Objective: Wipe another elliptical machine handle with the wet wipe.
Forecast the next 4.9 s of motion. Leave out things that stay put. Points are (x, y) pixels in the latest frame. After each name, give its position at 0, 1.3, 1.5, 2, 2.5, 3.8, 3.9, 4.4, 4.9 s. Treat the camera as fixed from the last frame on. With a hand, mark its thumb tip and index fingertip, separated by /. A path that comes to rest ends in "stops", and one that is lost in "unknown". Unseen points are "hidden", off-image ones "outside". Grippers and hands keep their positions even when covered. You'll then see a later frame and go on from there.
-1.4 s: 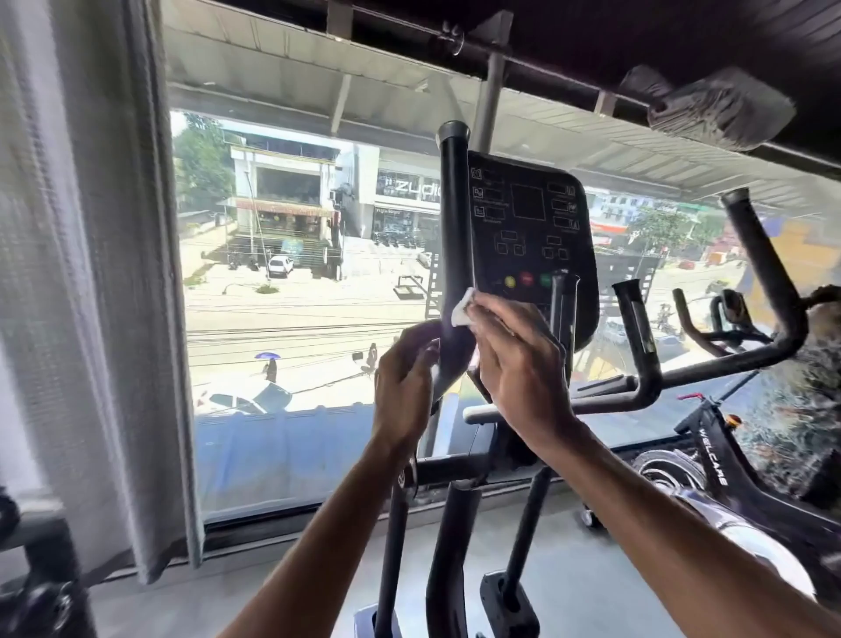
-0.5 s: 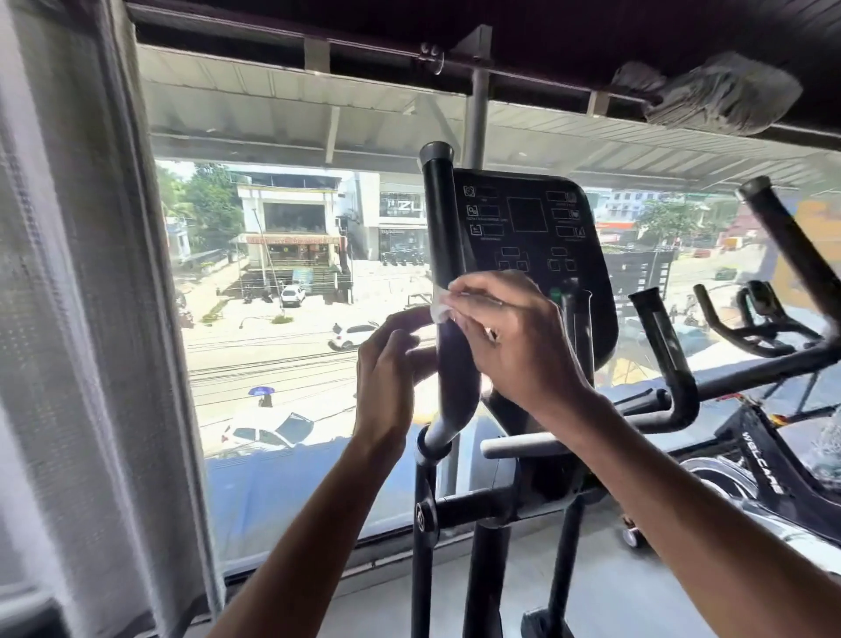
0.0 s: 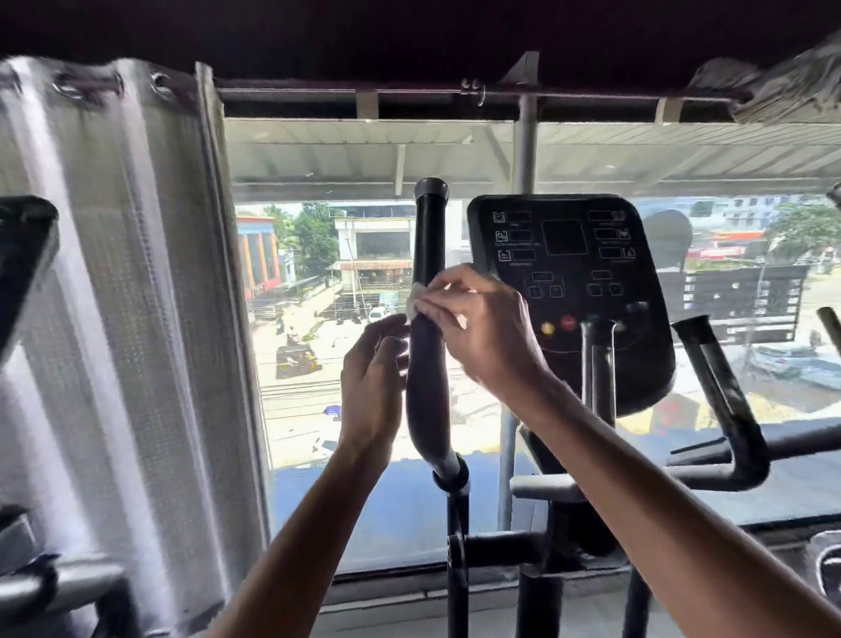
white wet wipe: (415, 301) (444, 428) (453, 441) (463, 451) (463, 458) outside outside outside outside
left hand: (396, 346)/(418, 328) (438, 434)/(431, 429) (448, 453)/(444, 448) (441, 479)/(433, 451) (440, 476)/(432, 453) outside outside outside outside
right hand: (428, 298)/(423, 292) (461, 434)/(451, 427) (467, 449)/(456, 440) (463, 468)/(456, 467) (460, 468)/(457, 455) outside/(389, 617) outside outside outside

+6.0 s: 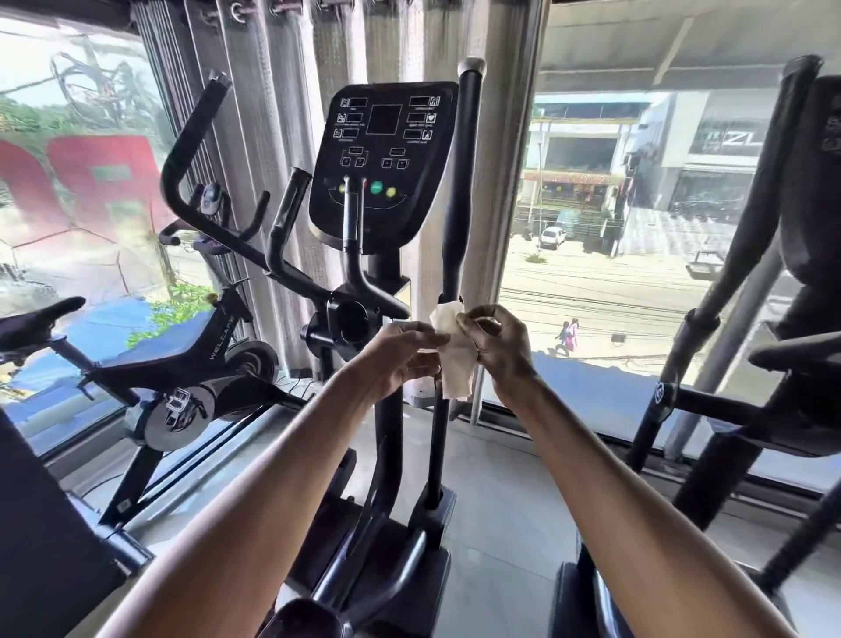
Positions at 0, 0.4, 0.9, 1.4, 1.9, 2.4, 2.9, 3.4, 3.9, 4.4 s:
white wet wipe: (455, 349) (436, 342) (442, 332) (464, 260) (475, 169) (462, 106) (466, 87) (462, 81) (470, 77) (465, 61)
left hand: (453, 340)/(446, 339) (430, 327)/(428, 315) (436, 316)/(434, 285) (449, 253)/(447, 255) (446, 184)/(445, 179) (466, 152)/(465, 149) (462, 158)/(456, 149) stops
right hand: (457, 320)/(466, 317) (448, 326)/(452, 312) (449, 313)/(451, 303) (471, 255)/(487, 246) (481, 165)/(483, 165) (470, 112)/(468, 110) (478, 87)/(471, 82) (469, 85)/(461, 85) (482, 77)/(475, 69) (474, 65)/(471, 61)

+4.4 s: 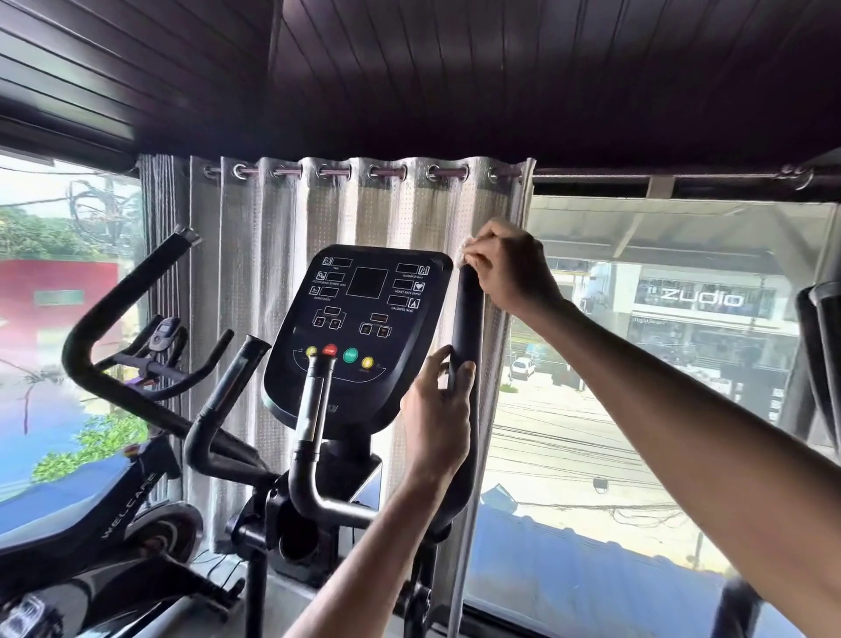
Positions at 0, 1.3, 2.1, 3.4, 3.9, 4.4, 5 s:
white wet wipe: (467, 250) (476, 300) (466, 287) (452, 286) (437, 329) (450, 346) (441, 337)
left hand: (467, 363)/(457, 349) (466, 361)/(456, 348) (466, 364)/(462, 362) (462, 414)/(474, 426) (455, 433)/(471, 464) (452, 438)/(462, 472) (456, 449)/(464, 475)
right hand: (478, 255)/(474, 250) (492, 314)/(482, 299) (467, 304)/(467, 293) (458, 291)/(462, 298) (448, 339)/(451, 348) (461, 358)/(456, 354) (450, 325)/(453, 336)

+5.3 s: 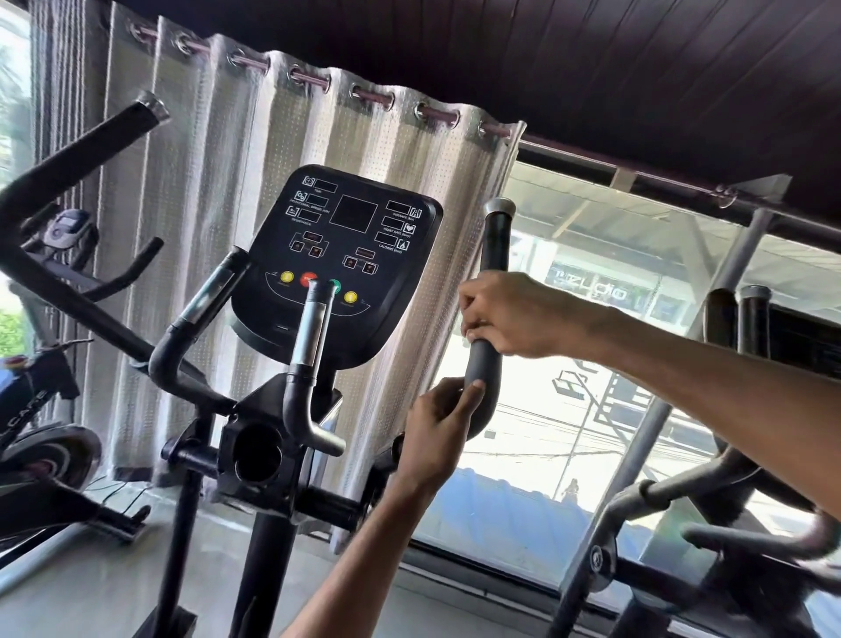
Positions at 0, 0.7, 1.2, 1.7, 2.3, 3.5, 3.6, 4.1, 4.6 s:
white wet wipe: (464, 332) (477, 298) (488, 258) (486, 360) (489, 344) (500, 367) (500, 381) (506, 349) (504, 256)
left hand: (481, 382)/(485, 398) (482, 379)/(477, 407) (480, 382)/(469, 416) (479, 382)/(470, 346) (496, 356)/(500, 361) (467, 386)/(470, 367) (471, 390)/(477, 369) (492, 351)/(494, 341) (515, 290)/(510, 285)
right hand: (471, 334)/(470, 335) (486, 311)/(478, 307) (497, 267)/(490, 261) (496, 364)/(487, 355) (494, 371)/(497, 343) (519, 379)/(505, 363) (515, 398)/(502, 379) (505, 363)/(503, 351) (506, 255)/(506, 253)

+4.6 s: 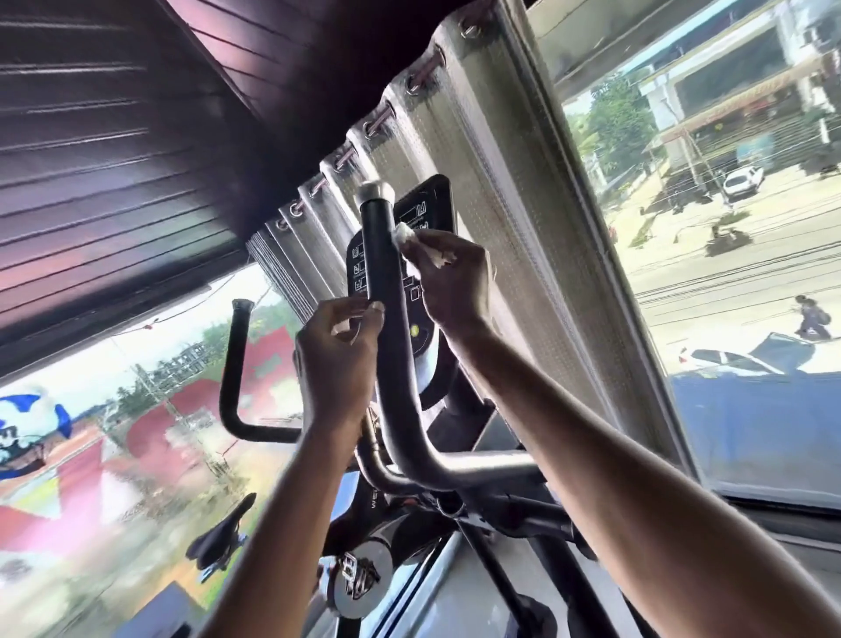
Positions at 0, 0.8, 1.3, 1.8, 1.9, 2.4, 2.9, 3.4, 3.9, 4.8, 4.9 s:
white wet wipe: (406, 239) (395, 229) (399, 308) (411, 321) (412, 337) (412, 373) (385, 224) (395, 207) (412, 399) (375, 424) (371, 447)
left hand: (380, 299)/(375, 297) (374, 301)/(371, 277) (377, 320)/(371, 296) (381, 346)/(369, 317) (383, 349)/(372, 320) (384, 357)/(368, 330) (384, 337)/(376, 315) (382, 321)/(382, 292) (369, 380)/(386, 359) (400, 453)/(405, 461) (408, 458)/(408, 466)
right hand: (403, 239)/(408, 232) (395, 234)/(396, 220) (409, 324)/(406, 307) (417, 334)/(412, 326) (419, 353)/(414, 342) (418, 375)/(415, 364) (400, 230)/(394, 217) (401, 227)/(397, 217) (426, 401)/(418, 388) (386, 435)/(383, 432) (375, 451)/(380, 453)

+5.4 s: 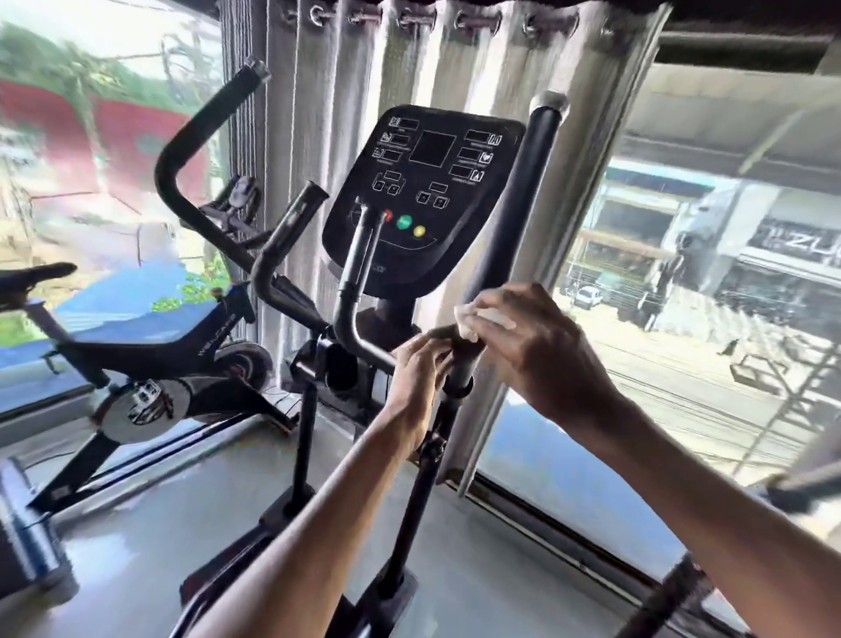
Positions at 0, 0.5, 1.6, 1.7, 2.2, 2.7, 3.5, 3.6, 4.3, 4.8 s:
white wet wipe: (469, 320) hidden (445, 314) (443, 321) (433, 347) (416, 358) (402, 345) (412, 347) (428, 343) (444, 314)
left hand: (450, 355)/(472, 340) (444, 363)/(461, 357) (437, 290)/(429, 288) (439, 295)/(425, 299) (421, 361)/(429, 350) (399, 344)/(415, 340) (415, 335)/(416, 342) (416, 331)/(417, 325) (422, 361)/(436, 306) (444, 313)/(425, 309)
right hand: (492, 318)/(477, 304) (447, 358)/(445, 362) (463, 310)/(462, 288) (461, 324)/(460, 294) (442, 358)/(444, 348) (415, 340)/(413, 330) (404, 305)/(432, 308) (422, 326)/(455, 307) (437, 338)/(443, 311) (462, 304)/(480, 286)

